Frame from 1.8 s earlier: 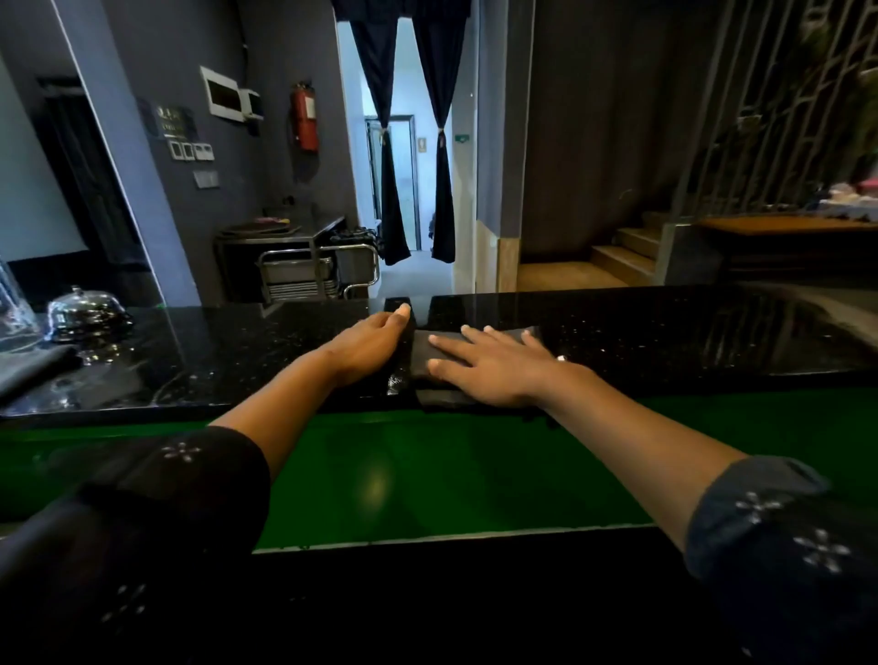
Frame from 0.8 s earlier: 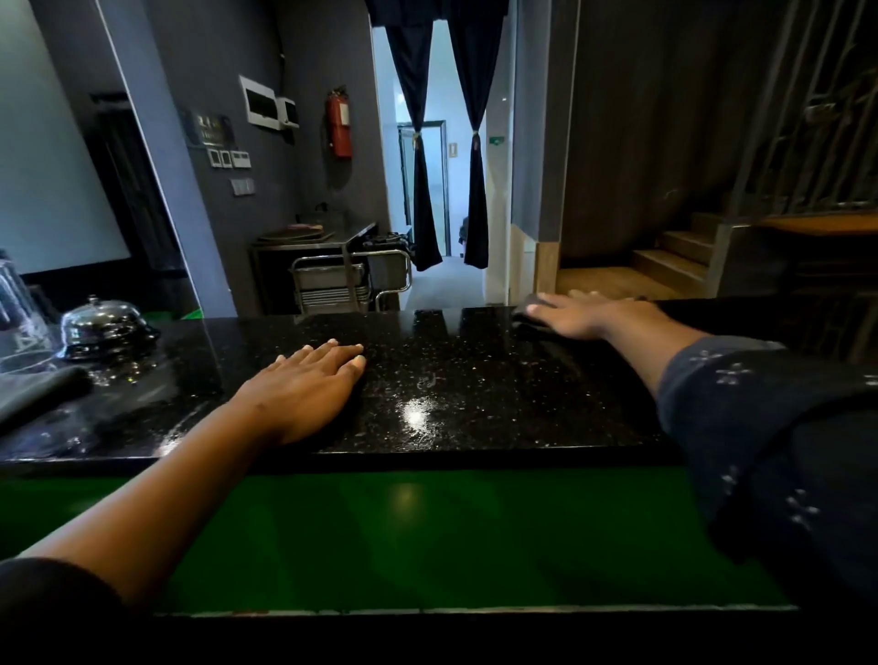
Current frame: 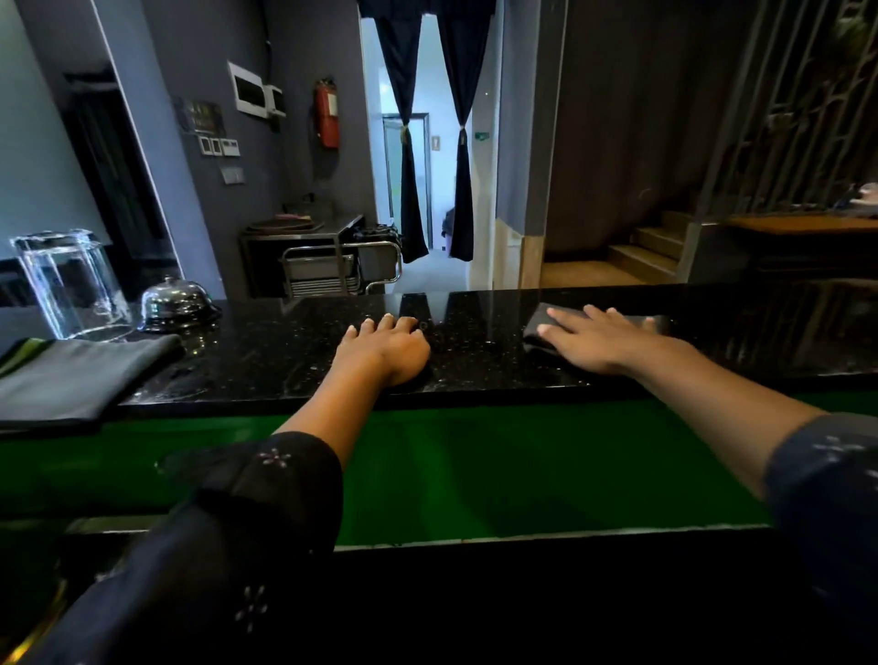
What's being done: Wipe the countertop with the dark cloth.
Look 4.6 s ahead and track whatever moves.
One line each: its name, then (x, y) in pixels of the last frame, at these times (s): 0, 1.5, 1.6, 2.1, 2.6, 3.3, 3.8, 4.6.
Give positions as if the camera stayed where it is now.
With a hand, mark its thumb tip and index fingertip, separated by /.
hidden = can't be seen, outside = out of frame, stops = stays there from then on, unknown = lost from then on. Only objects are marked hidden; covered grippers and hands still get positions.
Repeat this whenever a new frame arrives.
dark gray cloth: (593, 333) (488, 341) (474, 351) (418, 333) (422, 305) (344, 385) (289, 355) (312, 305)
left hand: (415, 330)/(410, 314) (410, 320)/(402, 310) (391, 309)/(380, 300) (264, 338)/(262, 328) (259, 340)/(265, 322) (262, 341)/(257, 322) (142, 355)/(146, 328) (154, 351)/(171, 324)
right hand: (535, 325)/(547, 307) (429, 338)/(446, 314) (415, 351)/(430, 324) (361, 326)/(388, 307) (363, 298)/(394, 286) (279, 380)/(301, 348) (220, 349)/(260, 323) (258, 297)/(291, 285)

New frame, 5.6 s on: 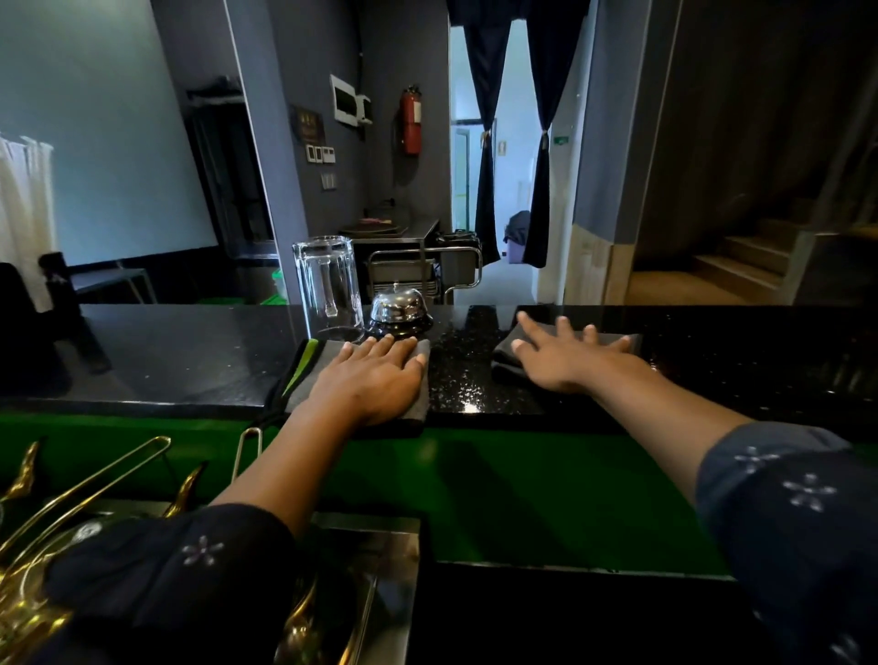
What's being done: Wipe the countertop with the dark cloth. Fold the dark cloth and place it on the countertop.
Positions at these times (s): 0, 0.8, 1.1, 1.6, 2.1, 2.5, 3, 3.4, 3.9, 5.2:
dark gray cloth: (565, 354) (547, 325) (498, 372) (612, 373) (745, 382) (791, 422) (651, 393) (773, 392) (762, 393) (848, 505)
left hand: (423, 351)/(414, 332) (422, 353)/(415, 330) (423, 354)/(413, 335) (423, 351)/(411, 334) (583, 383)/(552, 351) (620, 383)/(588, 354) (598, 380)/(582, 356) (611, 375)/(586, 360) (771, 362)/(695, 357) (847, 617)/(777, 553)
right hand: (515, 339)/(521, 312) (502, 310)/(512, 298) (452, 367)/(447, 344) (556, 356)/(555, 335) (698, 367)/(683, 346) (763, 405)/(728, 370) (644, 379)/(620, 356) (768, 360)/(736, 331) (839, 366)/(851, 365) outside

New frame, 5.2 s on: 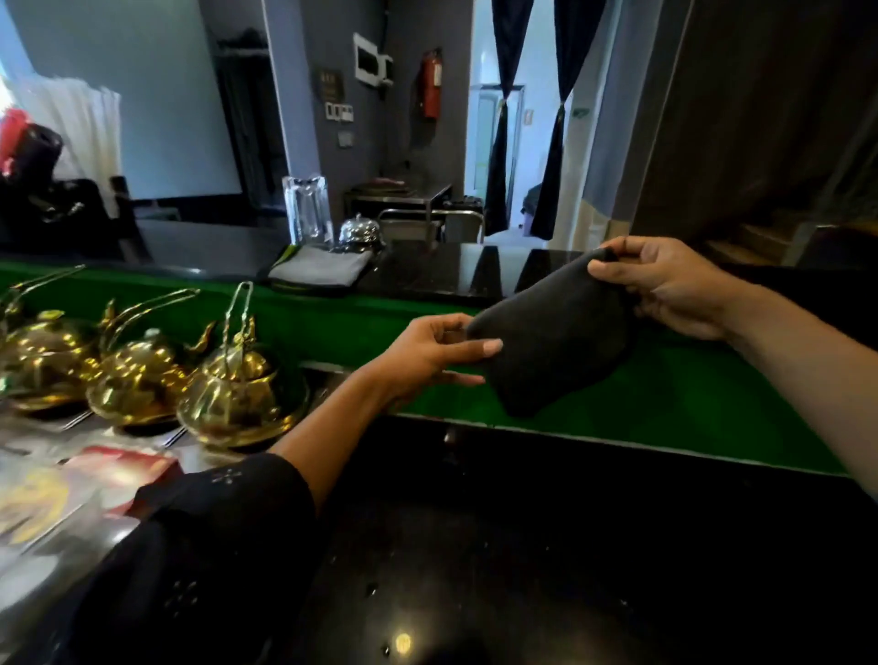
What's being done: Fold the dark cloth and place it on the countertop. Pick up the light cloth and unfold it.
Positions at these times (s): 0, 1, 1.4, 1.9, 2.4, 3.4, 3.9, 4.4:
dark gray cloth: (556, 336) (311, 491) (298, 492) (283, 492) (283, 492) hidden hidden hidden
light gray cloth with green underside: (320, 266) (320, 266) (320, 266) (320, 266) (325, 268) (394, 294) (463, 330) (466, 328)
left hand: (493, 351)/(492, 341) (258, 445)/(256, 435) (285, 465)/(276, 435) (328, 382)/(321, 346) (303, 256)/(293, 234) (389, 253)/(397, 258) (433, 242)/(462, 267) (447, 263)/(479, 273)
right hand: (593, 269)/(584, 259) (347, 472)/(346, 469) (330, 495)/(341, 466) (336, 384)/(340, 362) (342, 271)/(346, 251) (411, 249)/(411, 238) (442, 284)/(442, 262) (445, 250)/(462, 253)

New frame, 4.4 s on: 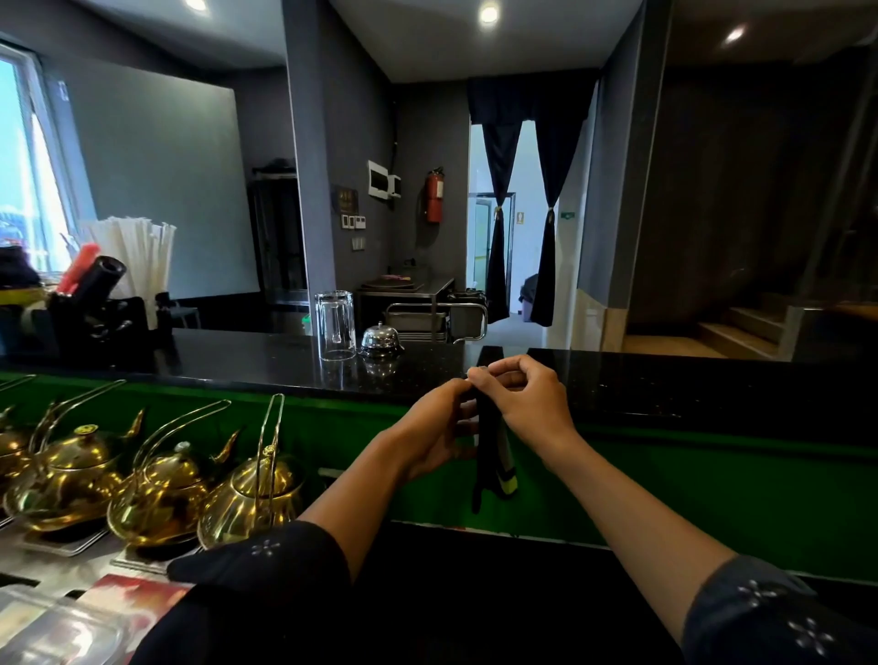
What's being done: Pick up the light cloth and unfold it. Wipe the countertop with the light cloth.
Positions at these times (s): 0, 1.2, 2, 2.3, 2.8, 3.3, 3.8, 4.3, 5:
light gray cloth with green underside: (494, 439) (481, 377) (480, 391) (483, 393) (474, 382) (462, 381) (476, 374) (488, 404) (455, 398)
left hand: (475, 380)/(504, 387) (391, 331)/(404, 344) (399, 354)/(399, 350) (434, 367)/(438, 358) (402, 355)/(404, 346) (376, 363)/(377, 355) (377, 355)/(377, 351) (381, 348)/(377, 349) (382, 348)/(378, 351)
right hand: (473, 369)/(488, 368) (561, 339)/(563, 333) (474, 363)/(471, 358) (446, 376)/(435, 364) (437, 371)/(427, 355) (407, 361)/(403, 351) (425, 353)/(432, 344) (440, 366)/(449, 356) (394, 372)/(403, 358)

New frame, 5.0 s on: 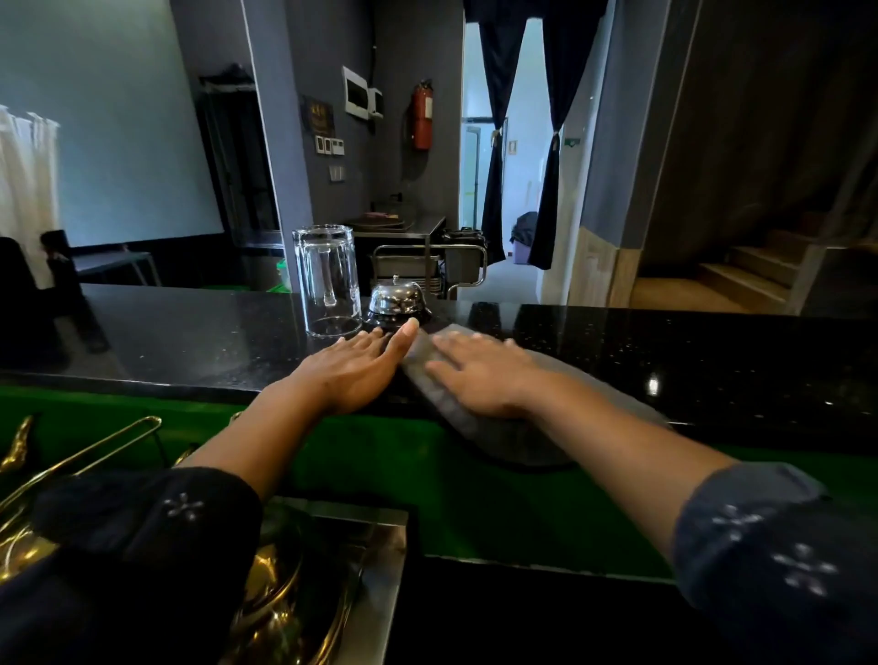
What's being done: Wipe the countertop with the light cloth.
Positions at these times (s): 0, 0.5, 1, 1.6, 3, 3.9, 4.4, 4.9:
light gray cloth with green underside: (528, 395) (519, 343) (570, 366) (682, 394) (569, 415) (498, 418) (544, 416) (551, 425)
left hand: (418, 324)/(399, 321) (422, 335)/(402, 322) (414, 328)/(402, 320) (418, 330)/(402, 321) (415, 325)/(404, 319) (425, 320)/(402, 334) (424, 334)/(403, 324) (428, 342)/(404, 329)
right hand: (431, 357)/(437, 331) (450, 309)/(453, 295) (478, 323)/(481, 309) (597, 334)/(605, 318) (475, 347)/(469, 328) (402, 356)/(410, 334) (463, 338)/(472, 316) (481, 366)/(479, 341)

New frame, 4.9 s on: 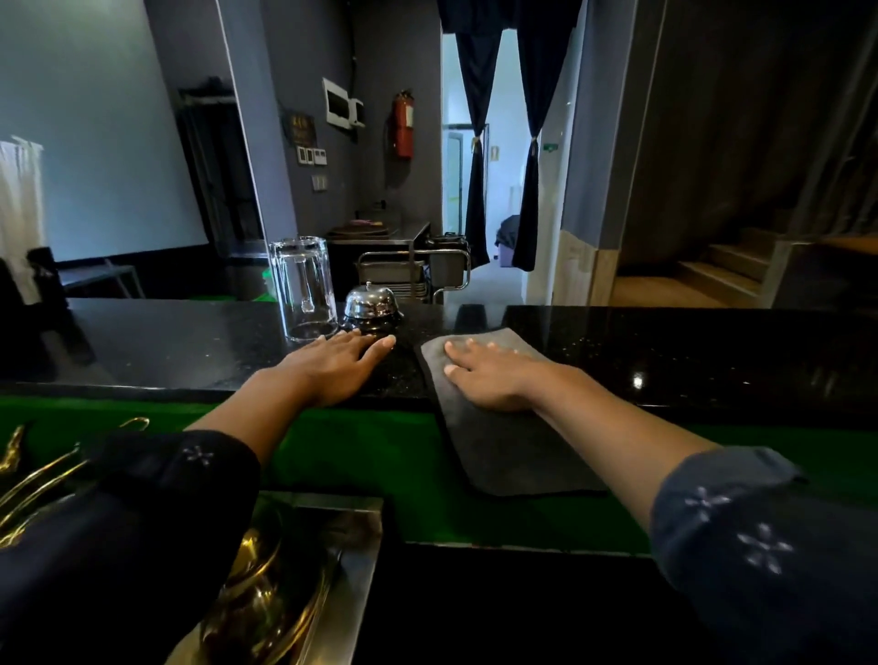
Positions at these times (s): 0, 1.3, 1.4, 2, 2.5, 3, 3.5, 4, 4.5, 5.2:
light gray cloth with green underside: (510, 414) (565, 409) (586, 407) (521, 345) (483, 403) (570, 380) (650, 402) (634, 397) (582, 346) (665, 398)
left hand: (395, 342)/(376, 331) (442, 349)/(429, 331) (442, 350)/(428, 330) (443, 350)/(430, 327) (440, 335)/(428, 324) (442, 337)/(427, 327) (452, 347)/(426, 330) (505, 347)/(468, 327) (505, 347)/(470, 325) (508, 341)/(470, 327)
right hand: (445, 362)/(446, 340) (509, 362)/(504, 339) (523, 349)/(520, 331) (479, 305)/(488, 298) (435, 342)/(437, 323) (521, 326)/(530, 310) (589, 341)/(586, 324) (563, 336)/(553, 318) (546, 307)/(548, 298) (610, 348)/(600, 329)

